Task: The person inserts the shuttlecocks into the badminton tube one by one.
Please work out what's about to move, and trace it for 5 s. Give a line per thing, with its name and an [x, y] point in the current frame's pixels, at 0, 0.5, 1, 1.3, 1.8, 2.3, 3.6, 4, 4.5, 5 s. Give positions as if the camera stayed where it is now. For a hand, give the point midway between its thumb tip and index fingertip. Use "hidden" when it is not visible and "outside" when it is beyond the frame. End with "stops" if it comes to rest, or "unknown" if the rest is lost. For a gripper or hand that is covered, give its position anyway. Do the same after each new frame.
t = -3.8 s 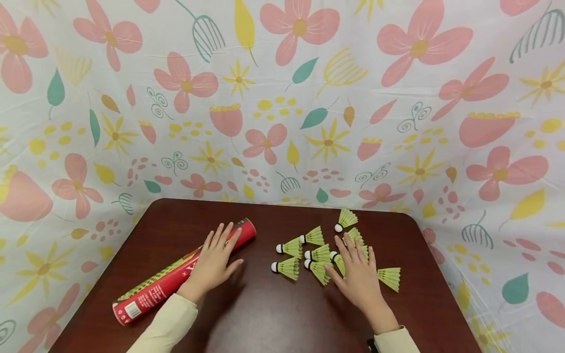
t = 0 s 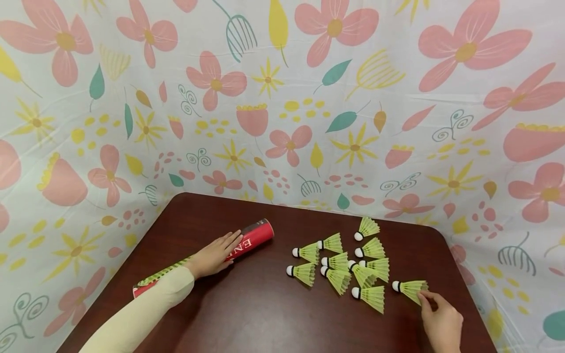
red badminton tube: [205, 260] [209, 258] [216, 259] [219, 260] [225, 261] stops
yellow shuttlecock: [411, 289] [412, 278] [398, 259] [387, 255] [369, 248] [344, 244] [309, 247] stops
left hand: [247, 250] [251, 250] [256, 254] [258, 256] [263, 259] [265, 262] stops
right hand: [430, 293] [431, 285] [419, 268] [408, 263] [392, 257] [368, 251] [323, 250] [320, 252] stops

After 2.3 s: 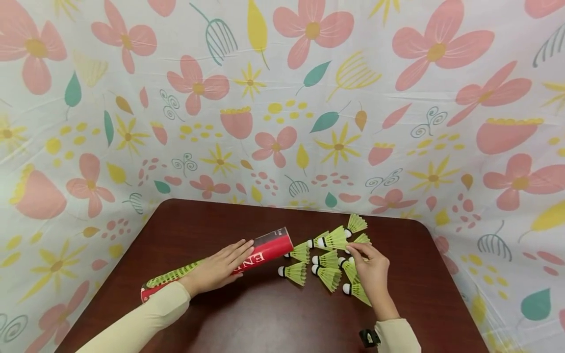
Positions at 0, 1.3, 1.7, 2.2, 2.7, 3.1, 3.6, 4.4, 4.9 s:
yellow shuttlecock: [332, 240] [298, 245] [297, 247] [297, 248] [295, 247] hidden hidden hidden hidden
right hand: [356, 247] [313, 248] [310, 250] [308, 252] [308, 253] [317, 254] [309, 274] [312, 278] [317, 270]

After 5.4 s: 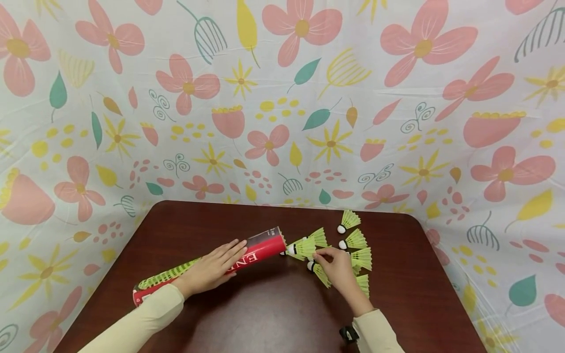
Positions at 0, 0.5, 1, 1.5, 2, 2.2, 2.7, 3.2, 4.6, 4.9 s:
yellow shuttlecock: [302, 248] [302, 241] [296, 240] [292, 241] [292, 243] [292, 243] [292, 245] hidden hidden hidden
right hand: [323, 255] [322, 248] [313, 246] [308, 249] [304, 251] [303, 252] [303, 253] [323, 249] [375, 286] [378, 287]

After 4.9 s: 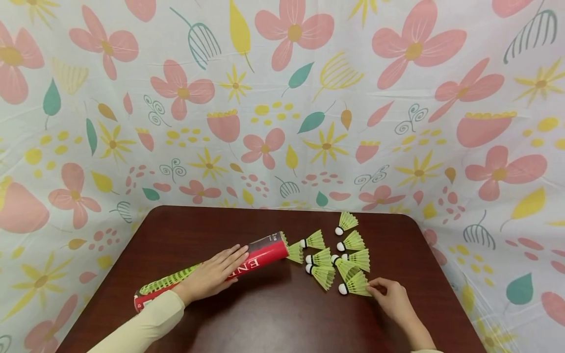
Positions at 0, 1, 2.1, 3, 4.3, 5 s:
yellow shuttlecock: [355, 284] [355, 276] [326, 248] [305, 245] [297, 251] [295, 253]
right hand: [376, 288] [379, 279] [349, 253] [324, 251] [309, 254] [305, 258]

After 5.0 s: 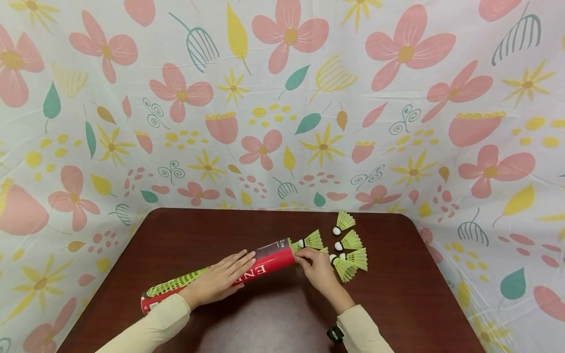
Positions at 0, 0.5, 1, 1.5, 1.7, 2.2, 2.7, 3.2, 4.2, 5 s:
yellow shuttlecock: [319, 274] [319, 274] [319, 274] [319, 274] [319, 274] [315, 274] [315, 273] [314, 272] [308, 254] [298, 252]
right hand: [303, 257] [302, 261] [319, 256] [338, 262] [337, 268] [330, 277] [327, 277] [329, 273] [326, 256] [315, 259]

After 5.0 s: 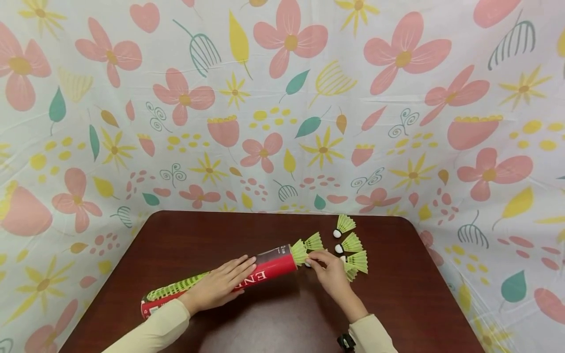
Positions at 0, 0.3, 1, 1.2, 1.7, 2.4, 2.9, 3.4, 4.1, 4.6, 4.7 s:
right hand: [315, 261] [313, 262] [308, 263] [307, 264] [304, 266] [305, 267] [320, 264] [345, 263] [359, 273] [354, 274] [355, 275]

